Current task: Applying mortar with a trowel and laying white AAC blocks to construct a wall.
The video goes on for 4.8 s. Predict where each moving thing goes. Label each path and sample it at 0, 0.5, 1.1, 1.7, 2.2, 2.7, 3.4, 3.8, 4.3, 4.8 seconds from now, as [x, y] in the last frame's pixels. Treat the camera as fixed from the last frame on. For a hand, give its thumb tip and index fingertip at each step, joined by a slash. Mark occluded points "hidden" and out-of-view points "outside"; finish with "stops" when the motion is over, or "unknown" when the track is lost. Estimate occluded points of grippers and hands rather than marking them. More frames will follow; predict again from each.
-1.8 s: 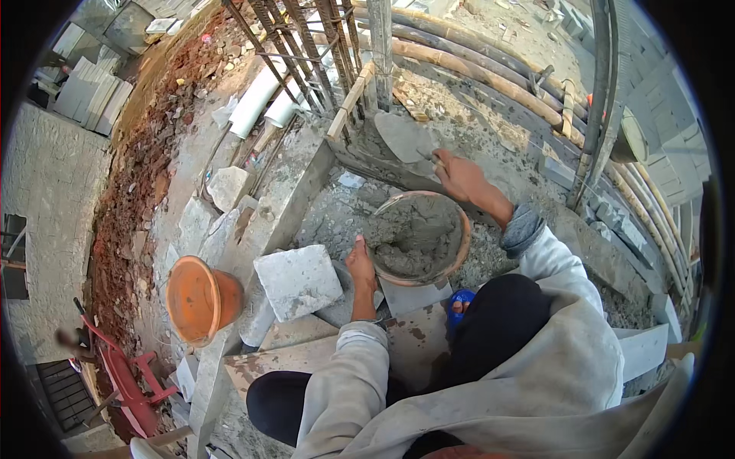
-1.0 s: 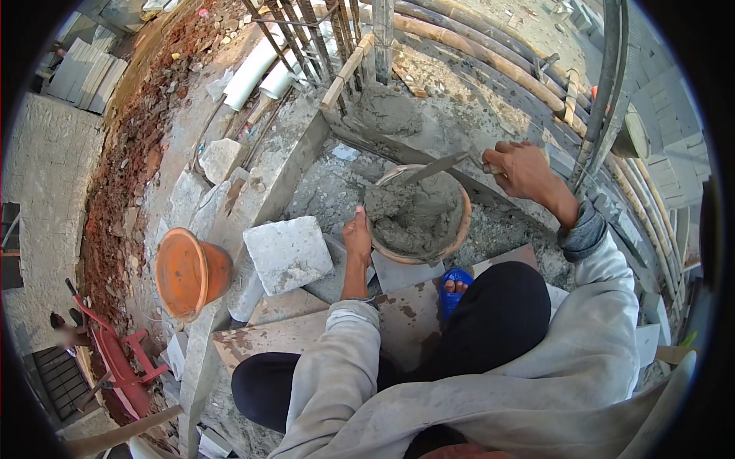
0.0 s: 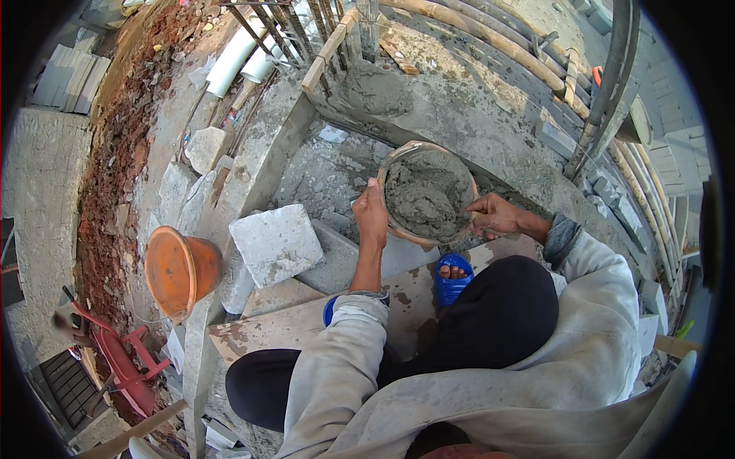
steel trowel with wooden handle: [452, 213] [453, 163] [462, 97] [460, 133] [399, 75] [419, 110] [451, 160] [479, 173] [467, 234] [495, 184]
orange bucket of mortar: [427, 194] [411, 196] [411, 196] [406, 197] [409, 197] [407, 198] [425, 198] [441, 203] [445, 204] [406, 202]
left hand: [372, 180]/[388, 185] [347, 189]/[362, 189] [345, 187]/[362, 188] [341, 189]/[357, 190] [345, 188]/[360, 188] [342, 189]/[357, 191] [365, 186]/[379, 191] [394, 188]/[407, 197] [398, 185]/[410, 186] [341, 199]/[356, 196]
right hand: [477, 224]/[467, 224] [487, 185]/[473, 180] [489, 133]/[492, 121] [480, 146]/[485, 157] [409, 110]/[408, 110] [424, 125]/[426, 133] [491, 187]/[484, 171] [506, 203]/[502, 193] [484, 244]/[475, 241] [521, 202]/[509, 190]

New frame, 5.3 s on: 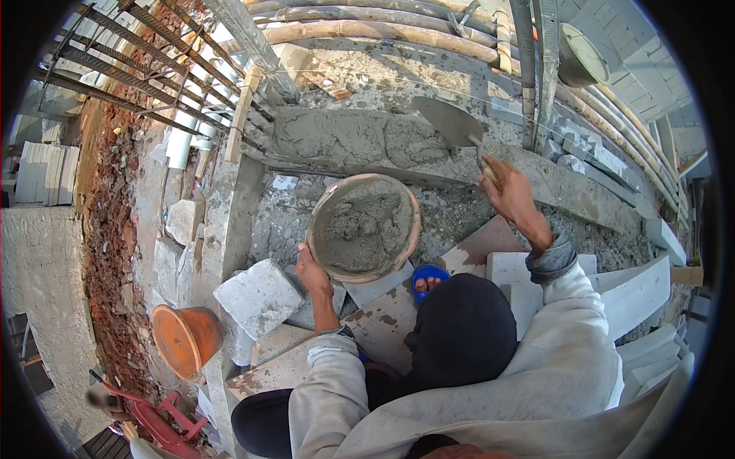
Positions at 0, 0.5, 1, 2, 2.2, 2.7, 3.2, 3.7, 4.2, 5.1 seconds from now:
steel trowel with wooden handle: [458, 127] [455, 153] [469, 156] [436, 232] [423, 249] [429, 232] [500, 151] [485, 181] [492, 177] [433, 188]
orange bucket of mortar: [364, 228] [365, 227] [368, 226] [398, 230] [395, 227] [394, 223] [383, 221] [382, 221] [381, 221] [400, 231]
left hand: [300, 245]/[315, 236] [302, 241]/[318, 235] [304, 241]/[321, 235] [353, 225]/[358, 216] [354, 228]/[362, 220] [337, 224]/[352, 218] [320, 228]/[335, 222] [318, 226]/[336, 224] [317, 227]/[331, 221] [354, 233]/[361, 222]
right hand: [486, 173]/[485, 157] [481, 169]/[491, 176] [497, 166]/[505, 176] [445, 233]/[443, 224] [430, 258]/[433, 259] [453, 243]/[445, 238] [526, 173]/[521, 157] [496, 199]/[487, 208] [507, 200]/[511, 208] [467, 207]/[469, 199]

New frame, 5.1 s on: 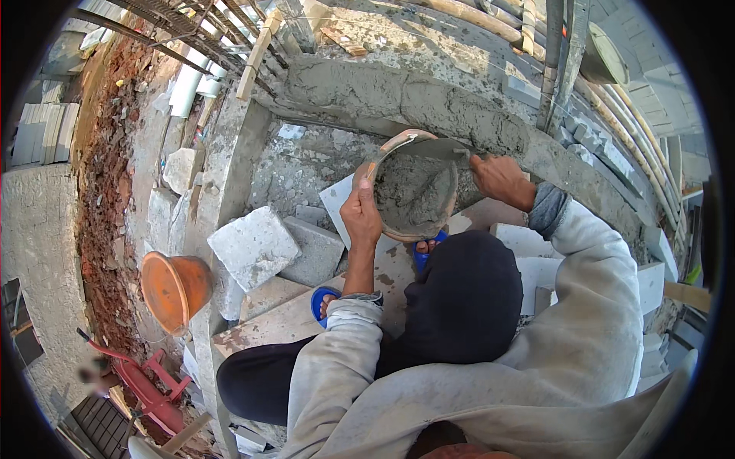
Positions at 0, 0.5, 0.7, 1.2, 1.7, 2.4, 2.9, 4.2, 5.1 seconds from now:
steel trowel with wooden handle: [447, 150] [427, 213] [420, 211] [438, 187] [552, 157] [553, 167] [566, 179] [443, 167] [429, 217]
orange bucket of mortar: [411, 186] [404, 188] [399, 186] [392, 182] [384, 182] [382, 182] [382, 180] [411, 189] [417, 195]
left hand: [365, 182]/[372, 173] [361, 194]/[370, 185] [347, 198]/[355, 184] [330, 193]/[344, 185] [318, 190]/[331, 181] [316, 189]/[331, 183] [316, 188]/[331, 184] [356, 179]/[368, 179] [371, 185]/[381, 183]
right hand: [478, 174]/[481, 167] [436, 226]/[437, 224] [436, 224]/[436, 221] [473, 203]/[474, 203] [570, 185]/[573, 183] [562, 195]/[567, 198] [569, 199]/[567, 209] [488, 186]/[488, 179] [437, 224]/[442, 226]

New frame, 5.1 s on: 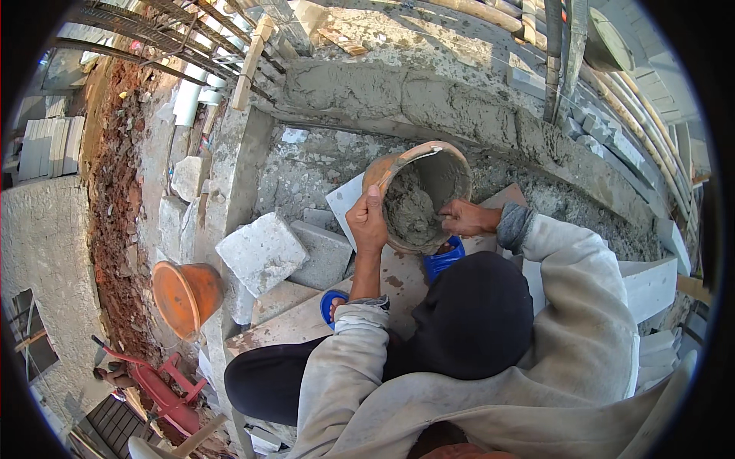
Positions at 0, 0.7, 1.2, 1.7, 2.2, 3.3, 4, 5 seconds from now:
steel trowel with wooden handle: [435, 217] [506, 184] [583, 153] [603, 180] [555, 162] [401, 172] [409, 199] [607, 179]
orange bucket of mortar: [420, 196] [407, 181] [401, 178] [410, 181] [408, 179] [389, 175] [386, 165] [429, 164]
left hand: [373, 188]/[384, 184] [342, 175]/[358, 170] [349, 171]/[349, 174] [364, 188]/[359, 181] [361, 189]/[358, 185] [356, 188]/[355, 198] [372, 194]/[364, 201] [372, 177]/[369, 142]
right hand: [444, 224]/[449, 225] [539, 203]/[539, 212] [598, 176]/[600, 172] [606, 200]/[599, 208] [555, 184]/[556, 197] [434, 206]/[434, 188] [433, 212]/[428, 217] [618, 197]/[619, 194]

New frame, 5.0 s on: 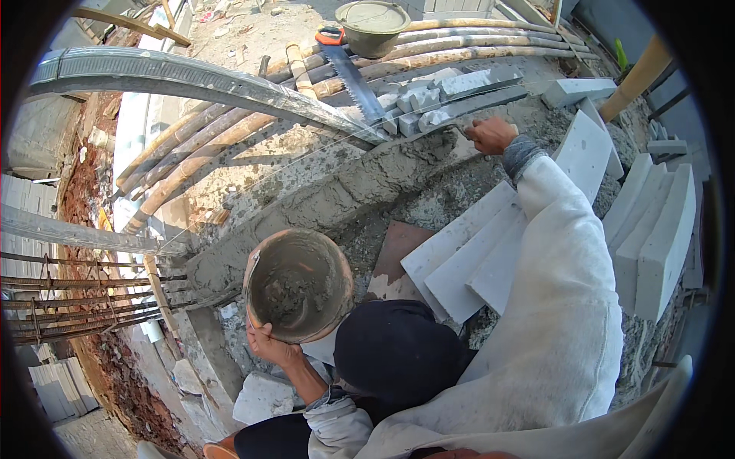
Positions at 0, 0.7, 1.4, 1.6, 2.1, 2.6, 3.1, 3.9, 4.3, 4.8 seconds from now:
steel trowel with wooden handle: [456, 138] [454, 164] [452, 176] [434, 181] [395, 212] [349, 175] [335, 210] [365, 152] [285, 191] [213, 231]
orange bucket of mortar: [299, 286] [289, 291] [285, 301] [280, 307] [281, 308] [279, 309] [276, 309] [275, 306] [268, 309] [254, 330]
left hand: [267, 327]/[252, 304] [262, 331]/[246, 311] [263, 337]/[251, 323] [261, 341]/[253, 331] [264, 343]/[260, 339] [262, 343]/[246, 326] [260, 342]/[254, 335] [261, 342]/[253, 335] [256, 346]/[248, 339] [247, 364]/[241, 362]
right hand: [478, 139]/[477, 135] [466, 173]/[471, 183] [464, 163]/[468, 160] [449, 167]/[453, 157] [420, 199]/[423, 197] [379, 185]/[369, 172] [361, 218]/[371, 211] [384, 162]/[388, 161] [304, 212]/[305, 211] [255, 252]/[252, 241]

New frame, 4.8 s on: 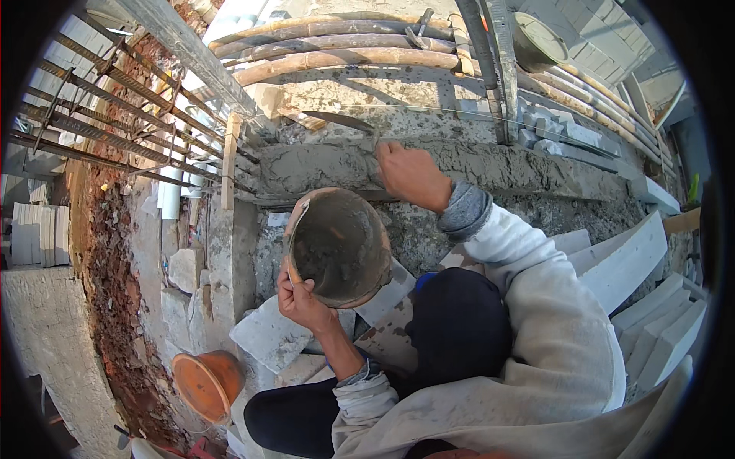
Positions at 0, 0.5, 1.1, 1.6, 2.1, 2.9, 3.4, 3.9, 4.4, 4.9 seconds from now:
steel trowel with wooden handle: [350, 123] [362, 227] [361, 184] [403, 212] [366, 239] [318, 152] [297, 150] [297, 163] [346, 172] [309, 133]
orange bucket of mortar: [338, 247] [348, 216] [347, 201] [378, 220] [326, 236] [296, 260] [289, 276] [291, 277] [289, 272] [298, 267]
left hand: [308, 282]/[302, 276] [304, 259]/[298, 253] [309, 234]/[303, 236] [344, 248]/[335, 249] [291, 255]/[289, 249] [269, 287]/[268, 289] [265, 306]/[259, 297] [265, 309]/[255, 294] [259, 304]/[248, 288] [267, 300]/[254, 280]
right hand: [386, 167]/[388, 156] [413, 228]/[399, 211] [405, 206]/[403, 198] [428, 223]/[429, 224] [410, 239]/[397, 251] [336, 162]/[336, 173] [327, 175]/[329, 173] [302, 188]/[312, 191] [349, 185]/[357, 198] [336, 153]/[342, 150]

